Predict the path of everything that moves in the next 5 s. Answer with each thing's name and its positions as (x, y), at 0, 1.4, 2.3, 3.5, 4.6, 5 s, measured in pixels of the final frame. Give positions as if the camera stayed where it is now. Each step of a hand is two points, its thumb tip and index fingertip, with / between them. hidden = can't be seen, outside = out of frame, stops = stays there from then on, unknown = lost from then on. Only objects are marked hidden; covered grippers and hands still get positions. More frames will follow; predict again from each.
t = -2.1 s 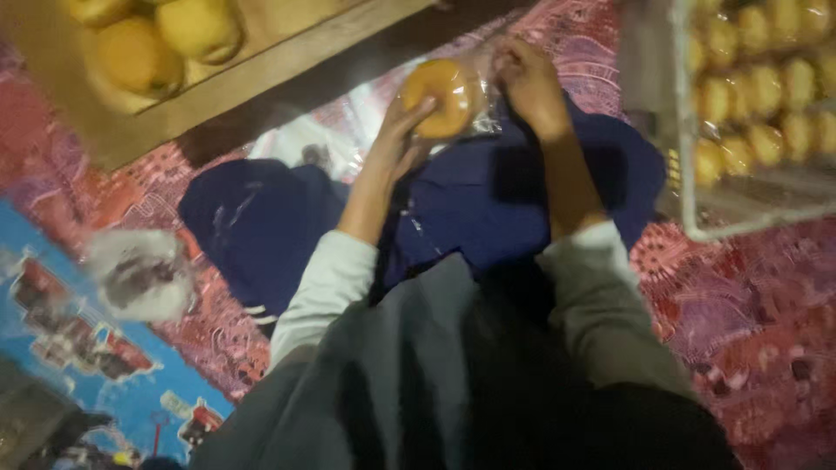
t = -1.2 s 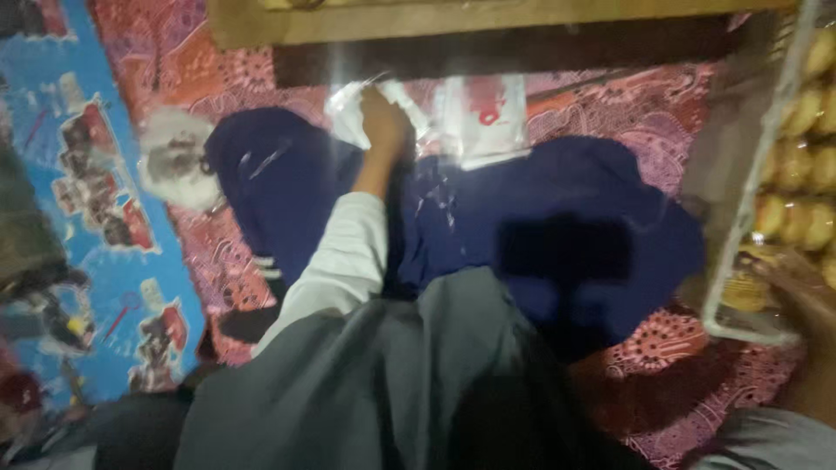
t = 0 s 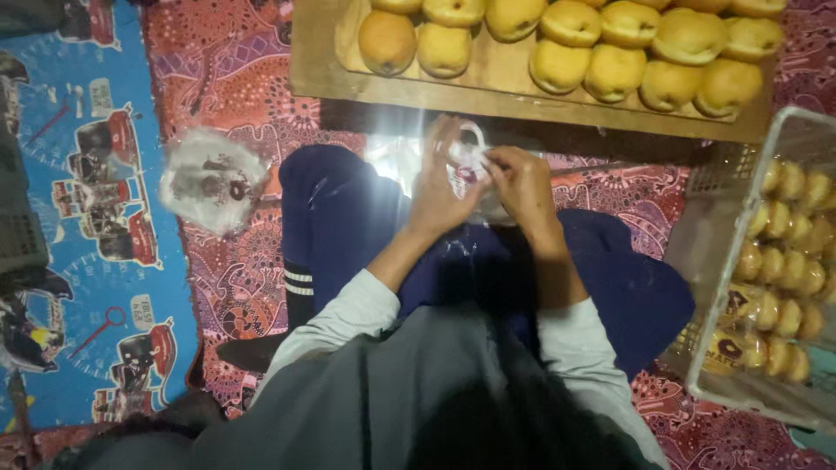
round yellow bun: (515, 13) (461, 111) (378, 169) (352, 265) (526, 193) (554, 205)
clear bag with brown logo: (468, 167) (397, 78) (398, 171) (362, 276) hidden hidden
left hand: (473, 172)/(461, 134) (357, 75)/(385, 57) (414, 211)/(408, 185) (317, 251)/(323, 239) (442, 182)/(436, 166) (446, 192)/(446, 182)
right hand: (486, 162)/(487, 152) (462, 132)/(493, 85) (409, 175)/(406, 146) (382, 258)/(374, 241) (535, 198)/(537, 187) (491, 182)/(508, 167)

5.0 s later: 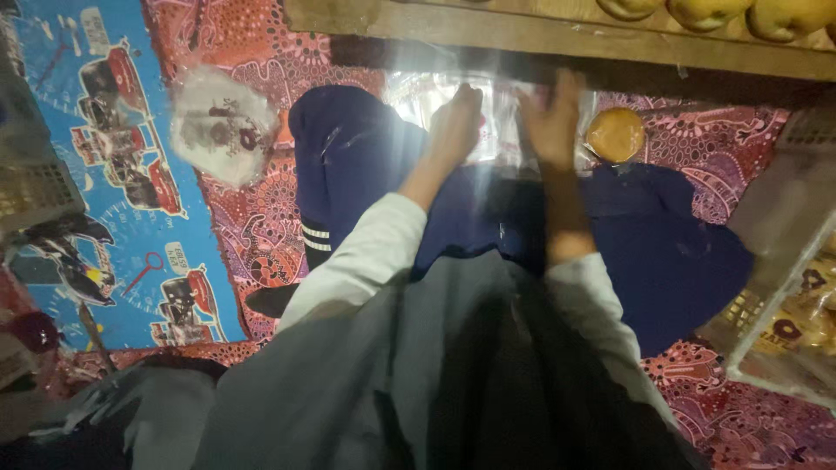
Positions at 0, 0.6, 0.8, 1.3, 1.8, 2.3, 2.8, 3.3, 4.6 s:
golden-brown bun: hidden hidden hidden outside (354, 41) (361, 100) (343, 214) (323, 201) (434, 136)
clear bag with brown logo: (481, 120) (460, 86) (373, 76) (264, 49) (347, 23) (358, 83) (344, 195) (327, 188) (437, 136)
left hand: (476, 110)/(477, 98) (447, 128)/(427, 95) (359, 95)/(344, 64) (224, 60)/(235, 36) (349, 66)/(375, 25) (413, 181)/(395, 156) (318, 179)/(324, 168) (310, 186)/(313, 172) (404, 157)/(404, 155)
right hand: (531, 97)/(555, 76) (445, 110)/(442, 74) (373, 130)/(367, 97) outside (368, 88)/(370, 12) (377, 138)/(379, 75) (346, 183)/(350, 180) (388, 175)/(379, 134) (477, 116)/(485, 101)

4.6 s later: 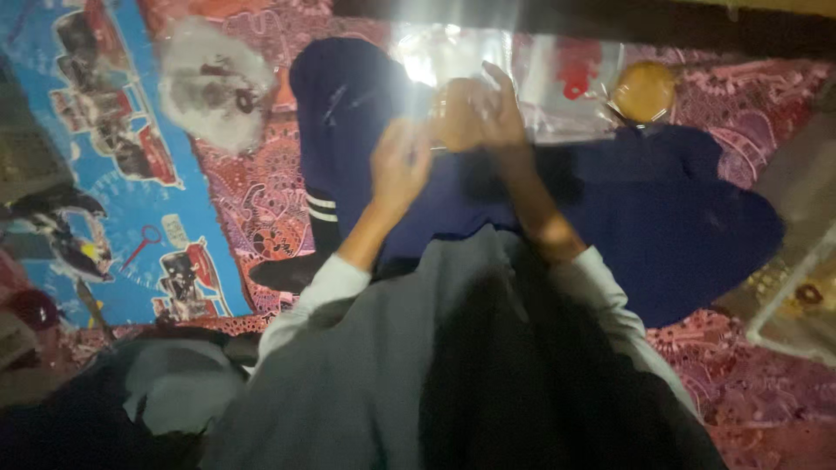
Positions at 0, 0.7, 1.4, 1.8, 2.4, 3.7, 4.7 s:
golden-brown bun: (462, 114) (637, 107) stops
golden-brown bun: hidden outside outside outside outside (385, 175) (401, 138)
clear bag with brown logo: hidden (509, 86) (444, 16) outside outside (372, 163) (397, 142)
left hand: (430, 135)/(430, 132) (502, 74)/(505, 61) (420, 52)/outside outside outside (362, 153)/(362, 142) (354, 143)/(364, 143)
right hand: (503, 95)/(512, 79) (523, 60)/(523, 43) (420, 54)/(432, 11) outside (374, 10)/outside (368, 134)/(360, 119) (434, 121)/(426, 129)

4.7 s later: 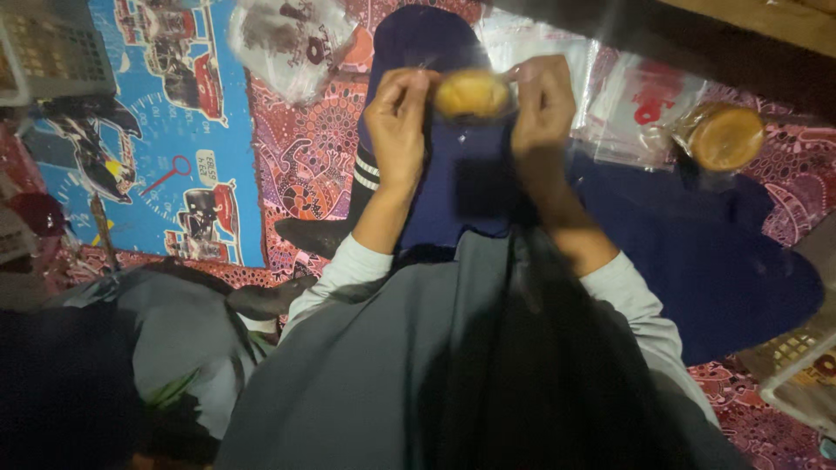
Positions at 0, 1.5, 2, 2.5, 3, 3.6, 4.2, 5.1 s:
round yellow bun: hidden hidden hidden hidden hidden (709, 110) (739, 159) (802, 227)
golden-brown bun: (726, 137) (726, 137) (708, 129) (692, 121) (726, 120) outside outside outside
golden-brown bun: (472, 95) outside outside outside stops
left hand: (427, 89)/(435, 91) (745, 210)/(785, 190) (696, 163)/(759, 133) (630, 131)/(729, 100) (716, 135)/(761, 88) (704, 190)/(738, 157) (697, 170)/(804, 106) (638, 128)/(634, 128)
right hand: (519, 80)/(506, 87) outside outside (835, 350)/outside outside outside (767, 154)/(782, 144) unknown

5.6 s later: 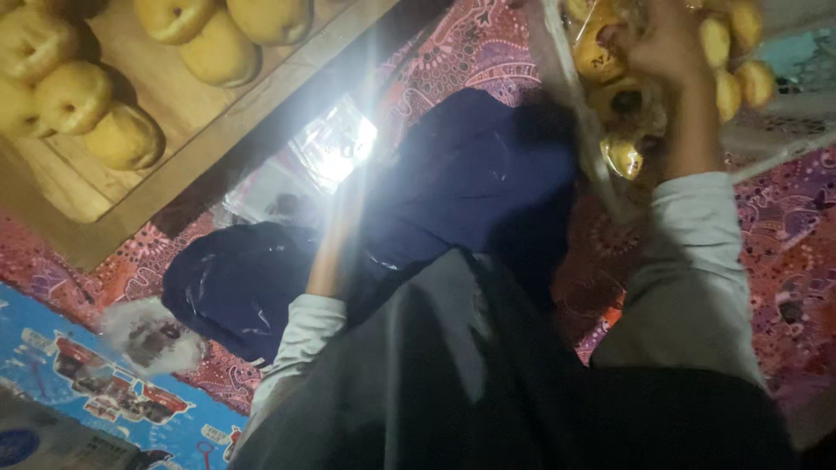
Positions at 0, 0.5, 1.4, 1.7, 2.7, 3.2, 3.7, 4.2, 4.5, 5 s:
round yellow bun: (604, 46) (539, 54) (369, 74) stops
clear bag with red logo: hidden hidden hidden hidden (328, 173) (338, 152) (333, 147) (331, 178) (312, 205) (281, 197)
stack of clear bags with red logo: (333, 141) (333, 141) (316, 187) (309, 171) (292, 239) (285, 214) (291, 215) (145, 381) stops
left hand: (370, 180)/(374, 172) (370, 194)/(363, 184) (359, 161)/(346, 154) (357, 139)/(325, 135) (311, 161)/(289, 146) (357, 175)/(346, 159) (356, 167)/(358, 160) (316, 176)/(311, 171) (295, 191)/(296, 183) (287, 212)/(240, 195)
right hand: (608, 31)/outside (592, 52)/outside (402, 147)/(412, 125) (401, 129)/(405, 115) (409, 129)/(411, 116) (403, 116)/(409, 104) (404, 122)/(397, 89) (338, 155)/(331, 153) (320, 183)/(314, 165) (295, 167)/(287, 155)

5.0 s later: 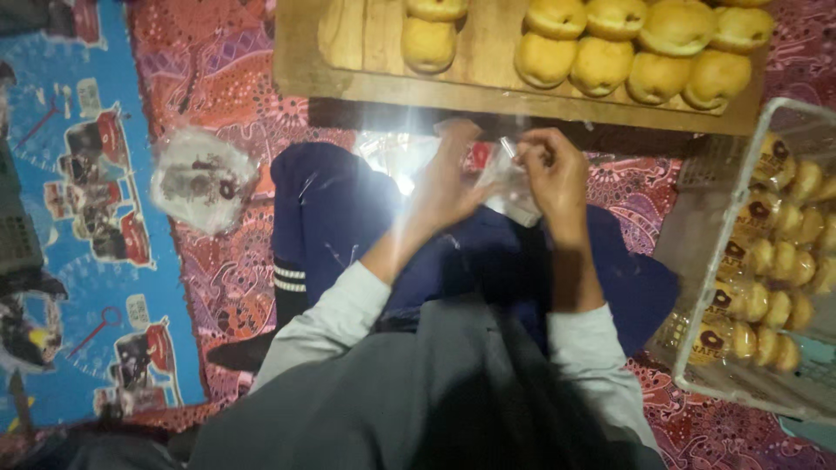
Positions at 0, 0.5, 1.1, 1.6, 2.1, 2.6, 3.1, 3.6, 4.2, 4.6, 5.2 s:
round yellow bun: (658, 74) (658, 74) (658, 74) (658, 74) (658, 74) (668, 82) (577, 93) (520, 106) (347, 227) (293, 291) (314, 261)
clear bag with red logo: (486, 159) (472, 187) (510, 164) (532, 136) (552, 125) (523, 73) (574, 74) (518, 96) (368, 221) (310, 273) (330, 263)
left hand: (482, 172)/(475, 132) (469, 176)/(474, 167) (501, 158)/(505, 153) (528, 168)/(537, 146) (534, 101)/(537, 80) (483, 45)/(515, 43) (565, 127)/(571, 106) (523, 199)/(510, 166) (357, 231)/(360, 224) (305, 242)/(313, 234) (310, 265)/(298, 252)
right hand: (516, 152)/(517, 141) (499, 176)/(495, 167) (529, 174)/(532, 161) (545, 171)/(545, 138) (564, 133)/(576, 112) (636, 100)/(691, 82) (554, 119)/(604, 81) (519, 131)/(549, 93) (390, 223)/(386, 217) (302, 256)/(290, 245) (359, 271)/(354, 244)

